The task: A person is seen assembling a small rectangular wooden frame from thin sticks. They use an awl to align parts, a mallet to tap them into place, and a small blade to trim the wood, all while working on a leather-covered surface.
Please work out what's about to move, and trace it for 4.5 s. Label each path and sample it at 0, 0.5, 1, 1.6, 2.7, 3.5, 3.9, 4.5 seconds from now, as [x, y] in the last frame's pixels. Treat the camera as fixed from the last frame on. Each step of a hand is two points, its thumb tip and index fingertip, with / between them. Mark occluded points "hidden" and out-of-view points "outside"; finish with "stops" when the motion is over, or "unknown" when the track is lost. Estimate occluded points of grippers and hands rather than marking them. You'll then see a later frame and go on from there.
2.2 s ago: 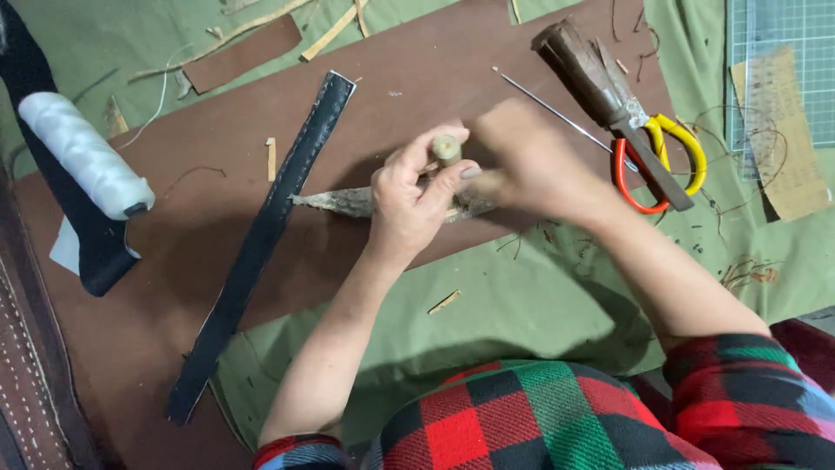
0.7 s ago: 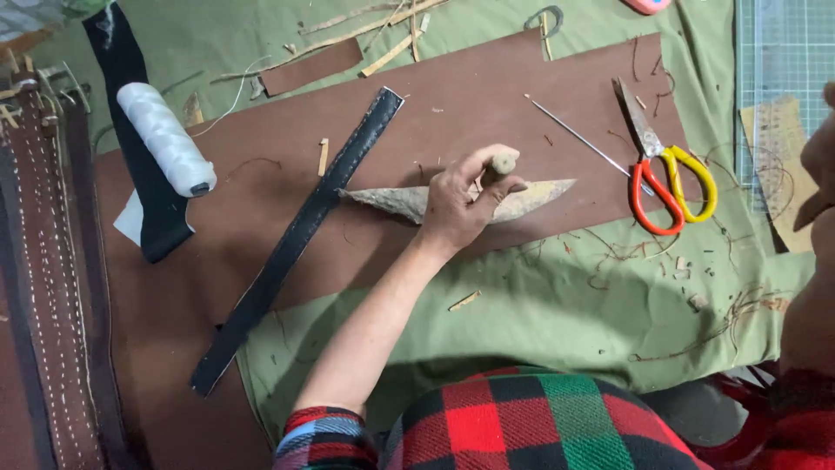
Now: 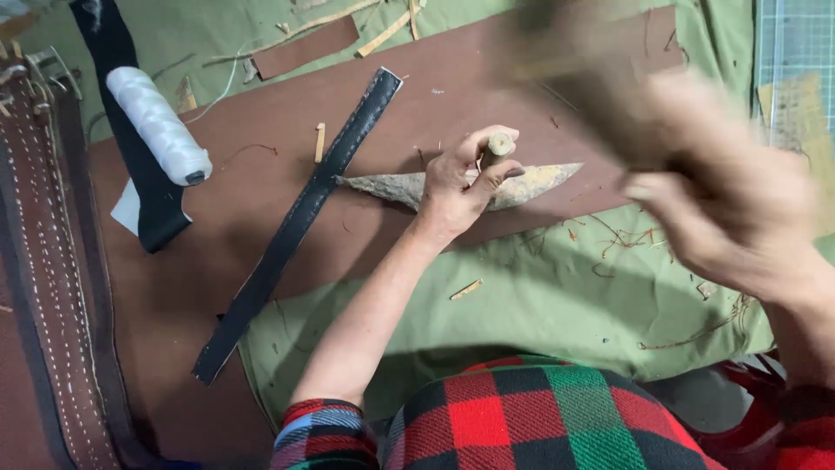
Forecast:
heavy metal chisel used as a mallet: [607, 98] [530, 123] [542, 113] [567, 77] [573, 122] stops
left hand: [512, 165]/[509, 143] [516, 166]/[505, 146] [513, 166]/[500, 165] [510, 160]/[512, 140] [506, 178]/[503, 140] [521, 166]/[494, 141] [499, 168]/[482, 137] [508, 168]/[493, 129]
right hand: [637, 171]/[631, 160] [586, 174]/[570, 117] [595, 166]/[585, 99] [596, 149]/[616, 59] [497, 194]/[496, 193] stops

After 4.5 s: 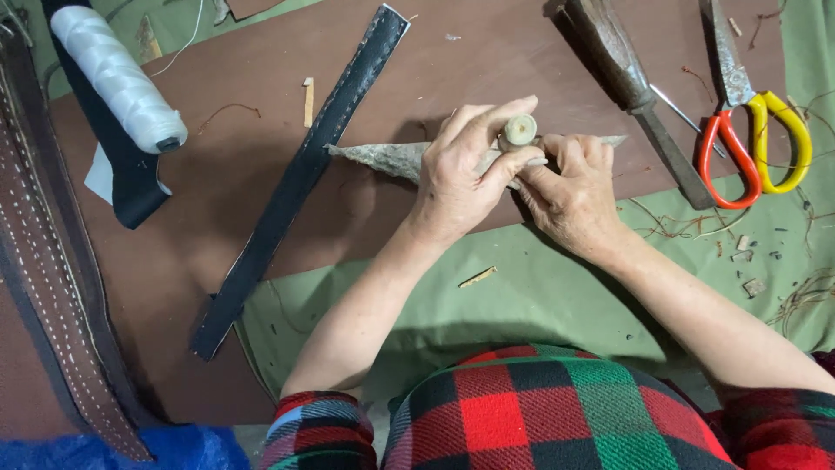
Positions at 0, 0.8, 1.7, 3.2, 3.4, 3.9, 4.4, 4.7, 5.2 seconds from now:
wooden-handled awl: [518, 133] [509, 120] [525, 134] [501, 134] [527, 144] [522, 134] [518, 116] [528, 131] [567, 179]
heavy metal chisel used as a mallet: [629, 91] [629, 91] [629, 91] [629, 91] [629, 91] [616, 62] [677, 0] [625, 67] [667, 86]
small wooden stick frame: [509, 172] [508, 172] [513, 174] [505, 175] hidden hidden hidden hidden [481, 158]
left hand: [538, 149]/[524, 100] [529, 143]/[506, 110] [547, 152]/[552, 99] [534, 153]/[526, 114] [543, 164]/[543, 123] [533, 157]/[527, 123] [531, 152]/[520, 115] [535, 156]/[532, 121] [461, 146]/[460, 116]
right hand: [514, 172]/[522, 174] [514, 175]/[515, 168] [516, 167]/[526, 165] [513, 173]/[522, 172] [517, 175]/[527, 170] [623, 98]/[645, 68] [666, 91]/[703, 15] [615, 118]/[636, 55] [568, 206]/[575, 175]

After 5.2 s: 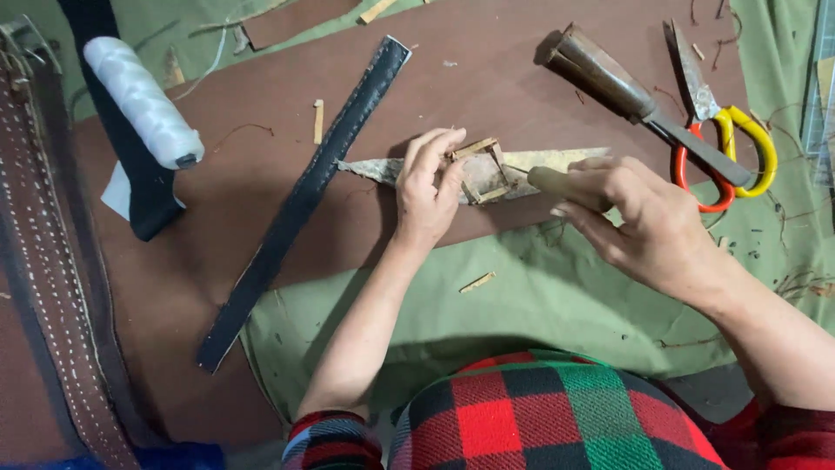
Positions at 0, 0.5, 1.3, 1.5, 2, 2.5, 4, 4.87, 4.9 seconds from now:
wooden-handled awl: [558, 184] [556, 192] [552, 216] [547, 209] [543, 216] [540, 205] stops
small wooden stick frame: [480, 171] [481, 172] [502, 186] [508, 185] [490, 178] stops
left hand: [462, 160]/[460, 134] [475, 161]/[461, 129] [504, 168]/[506, 154] [504, 169]/[505, 157] [486, 158]/[493, 145] [481, 155]/[491, 142] [483, 157]/[490, 143] [488, 161]/[494, 148] [489, 161]/[494, 148]
right hand: [560, 209]/[565, 180] [571, 222]/[581, 209] [551, 246]/[541, 190] [554, 251]/[549, 191] [546, 217]/[532, 219] [546, 200]/[527, 204] [538, 215]/[526, 207] [528, 225]/[541, 193] [535, 219]/[537, 197]

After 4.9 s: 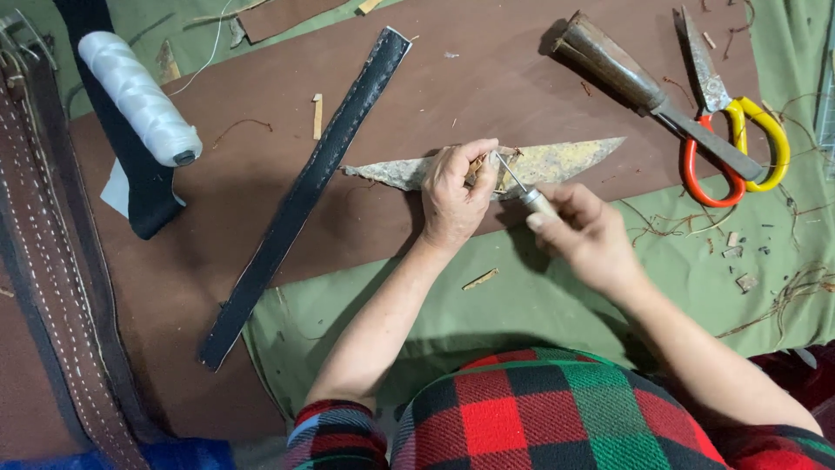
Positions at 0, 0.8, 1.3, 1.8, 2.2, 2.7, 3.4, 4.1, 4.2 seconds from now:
wooden-handled awl: [538, 204] [540, 202] [538, 199] [535, 200] [533, 211] [533, 211] [539, 212] [547, 221] [547, 222]
right hand: [536, 215]/[539, 192] [532, 220]/[536, 198] [530, 215]/[541, 182] [528, 218]/[540, 184] [528, 220]/[529, 216] [522, 231]/[535, 203] [539, 218]/[532, 213] [557, 201]/[534, 227] [557, 204]/[527, 222]

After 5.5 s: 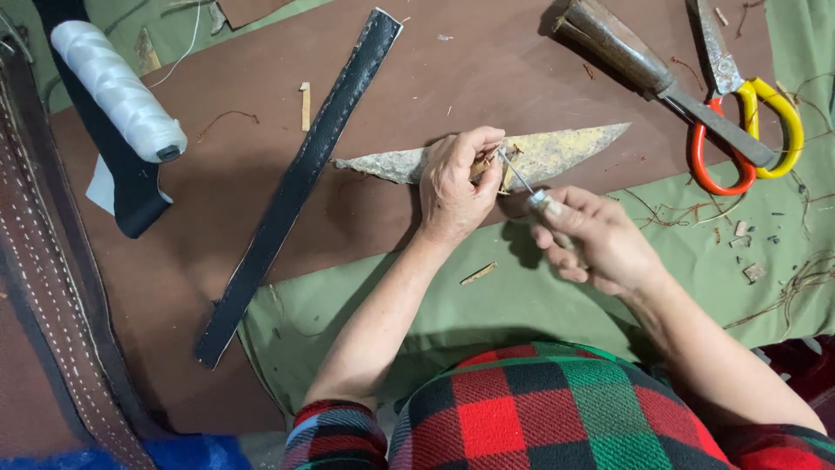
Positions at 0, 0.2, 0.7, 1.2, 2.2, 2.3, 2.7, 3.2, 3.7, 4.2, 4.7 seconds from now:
wooden-handled awl: [543, 206] [548, 215] [550, 212] [551, 207] [583, 205] [580, 208] [591, 223] [590, 205] [603, 202] [588, 184] [583, 180]
left hand: [495, 156]/[499, 133] [497, 158]/[499, 134] [499, 158]/[502, 133] [495, 158]/[506, 143] [505, 144]/[516, 113] [497, 138]/[507, 106] [458, 168]/[457, 150] [480, 160]/[478, 152] [491, 191]/[485, 151] stops
right hand: [548, 207]/[535, 208] [557, 199]/[534, 215] [556, 206]/[536, 211] [557, 205]/[544, 213] [587, 214]/[577, 202] [584, 222]/[575, 204] [603, 239]/[607, 217] [591, 218]/[632, 192] [597, 214]/[619, 188] [598, 190]/[606, 173] [591, 186]/[600, 171]

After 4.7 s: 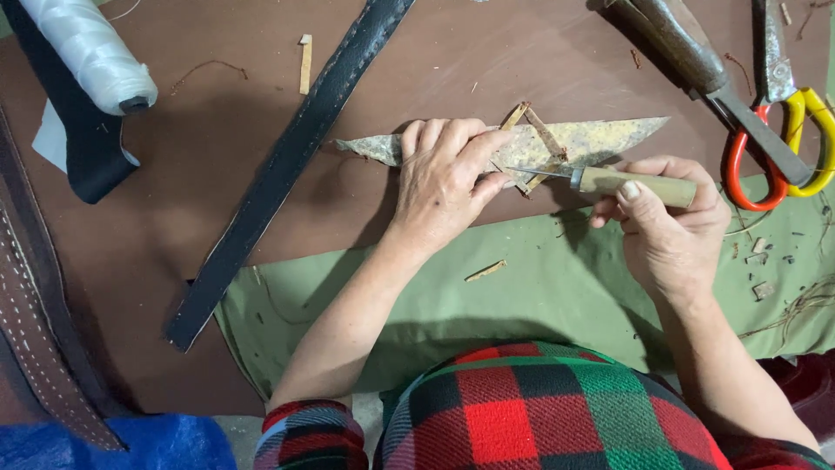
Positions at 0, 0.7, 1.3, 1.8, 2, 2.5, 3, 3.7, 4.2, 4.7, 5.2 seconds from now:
wooden-handled awl: [616, 183] [594, 201] [534, 150] [533, 147] [490, 133] [499, 140] [506, 148] [502, 164] [499, 162] [498, 165] [481, 160]
small wooden stick frame: [528, 149] [526, 149] [500, 160] [518, 175] [534, 161] [529, 155] [532, 157] [531, 156] [541, 168] [534, 160] [532, 157]
left hand: [513, 182]/[509, 137] [496, 179]/[512, 135] [513, 185]/[507, 96] [512, 165]/[507, 101] [518, 164]/[501, 131] [531, 165]/[514, 128] [535, 174]/[520, 137] [529, 184]/[524, 148] [530, 185]/[517, 156] [532, 184]/[520, 148] [518, 178]/[507, 144]
right hand: [625, 190]/[636, 174] [582, 228]/[598, 194] [518, 188]/[519, 143] [516, 190]/[529, 153] [650, 117]/[653, 78] [569, 167]/[563, 147] [571, 165]/[563, 149] [574, 164]/[565, 152] [656, 149]/[656, 152] [536, 213]/[526, 191] [516, 220]/[516, 180]

